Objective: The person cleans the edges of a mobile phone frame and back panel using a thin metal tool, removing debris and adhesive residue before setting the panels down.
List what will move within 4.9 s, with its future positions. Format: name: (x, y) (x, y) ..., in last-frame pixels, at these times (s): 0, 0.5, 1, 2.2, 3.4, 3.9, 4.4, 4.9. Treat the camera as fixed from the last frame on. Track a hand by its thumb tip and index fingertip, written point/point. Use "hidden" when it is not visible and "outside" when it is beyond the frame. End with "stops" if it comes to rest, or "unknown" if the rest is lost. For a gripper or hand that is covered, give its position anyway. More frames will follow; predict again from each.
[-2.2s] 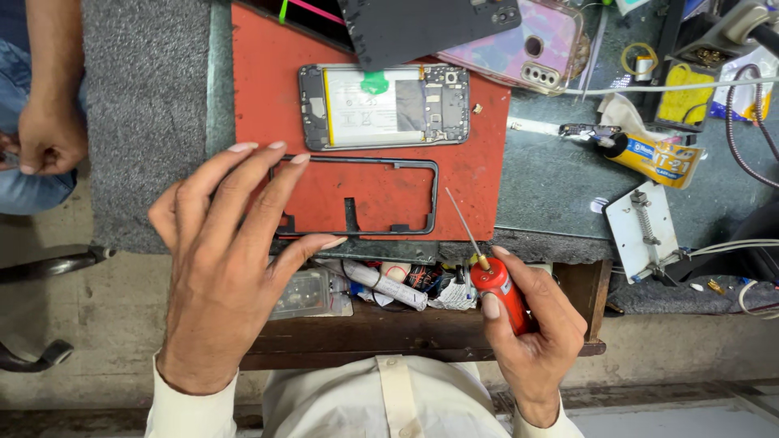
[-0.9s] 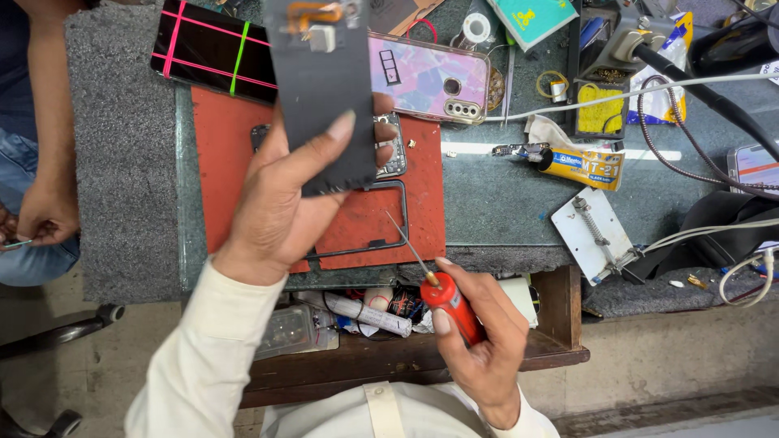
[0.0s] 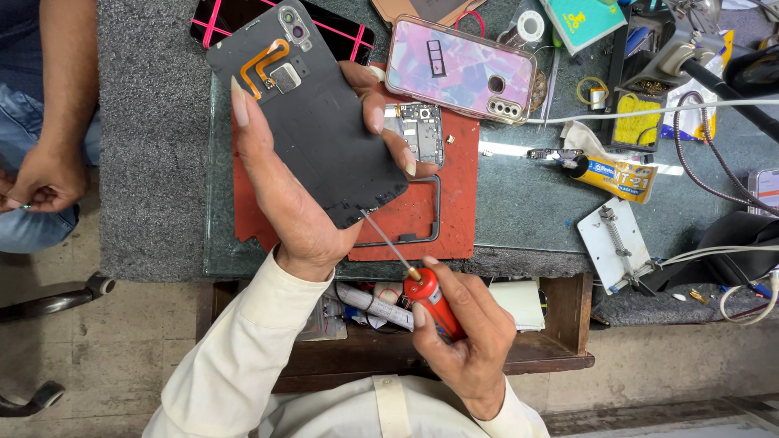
red tool with thin metal shaft: (422, 287) (427, 284) (425, 284) (418, 291) (411, 291) (400, 287) (449, 276) (469, 243)
black phone back panel with orange ribbon cable: (308, 114) (305, 112) (302, 113) (300, 117) (305, 110) (301, 114) (364, 142) (391, 176)
left hand: (221, 102)/(366, 106) (217, 103)/(361, 106) (211, 99)/(355, 98) (210, 110)/(350, 96) (194, 109)/(351, 92) (188, 108)/(370, 73) (271, 105)/(396, 50) (356, 142)/(421, 69)
right hand: (421, 302)/(434, 256) (422, 302)/(437, 255) (423, 303)/(439, 254) (414, 309)/(426, 259) (407, 310)/(417, 258) (400, 305)/(407, 254) (445, 289)/(461, 241) (462, 258)/(489, 207)

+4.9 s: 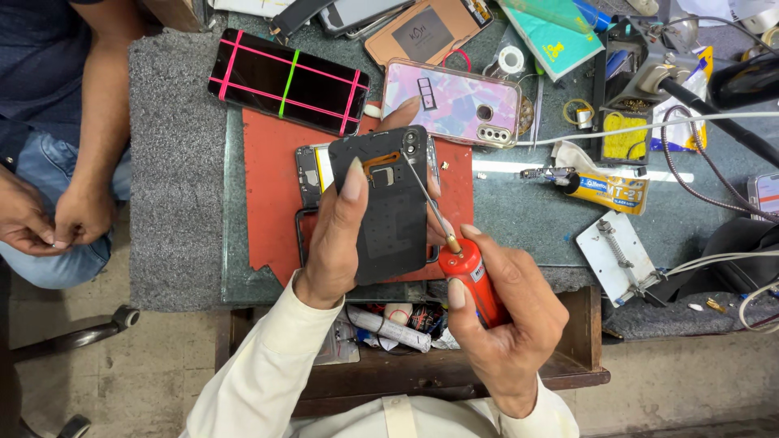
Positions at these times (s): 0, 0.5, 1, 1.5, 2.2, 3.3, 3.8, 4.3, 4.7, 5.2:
red tool with thin metal shaft: (463, 263) (462, 253) (452, 257) (451, 258) (460, 262) (466, 261) (460, 263) (477, 267) (475, 272) (444, 290)
black phone back panel with orange ribbon cable: (385, 204) (401, 210) (404, 215) (409, 221) (411, 222) (406, 221) (408, 222) (402, 218) stops
left hand: (347, 178)/(407, 109) (382, 177)/(424, 122) (388, 180)/(431, 127) (394, 187)/(442, 136) (394, 187)/(445, 142) (382, 178)/(443, 141) (385, 179)/(444, 141) (373, 178)/(423, 195) (371, 170)/(440, 150) (322, 164)/(438, 119)
right hand: (457, 277)/(478, 228) (456, 270)/(478, 222) (445, 274)/(468, 223) (444, 276)/(466, 223) (453, 277)/(476, 229) (457, 276)/(483, 229) (454, 278)/(478, 228) (470, 279)/(493, 235) (468, 287)/(490, 244) (440, 307)/(459, 256)

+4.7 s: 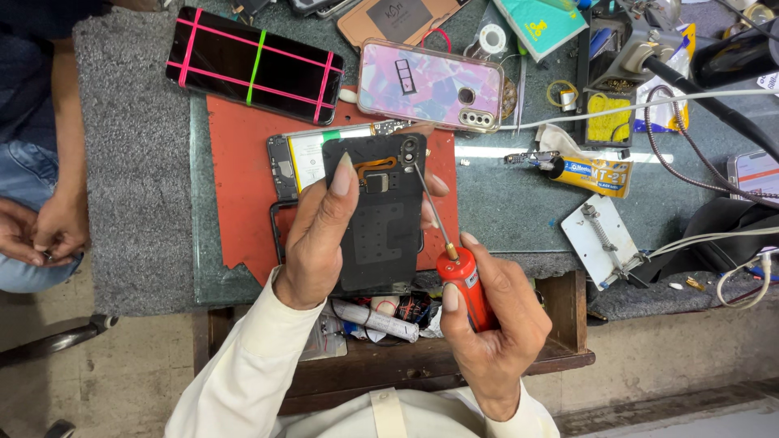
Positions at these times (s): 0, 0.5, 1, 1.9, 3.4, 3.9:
red tool with thin metal shaft: (458, 268) (426, 288) (413, 279) (418, 270) (430, 292) (530, 250)
black phone back panel with orange ribbon cable: (376, 213) (371, 216) (373, 216) (380, 218) (355, 204) (234, 216)
left hand: (340, 167)/(417, 141) (278, 167)/(413, 107) (263, 153)/(418, 102) (329, 195)/(324, 146) (246, 135)/(404, 106) (52, 217)/(256, 119)
right hand: (452, 282)/(472, 237) (423, 305)/(441, 252) (409, 300)/(425, 245) (413, 288)/(430, 237) (431, 309)/(443, 261) (522, 263)/(540, 232)

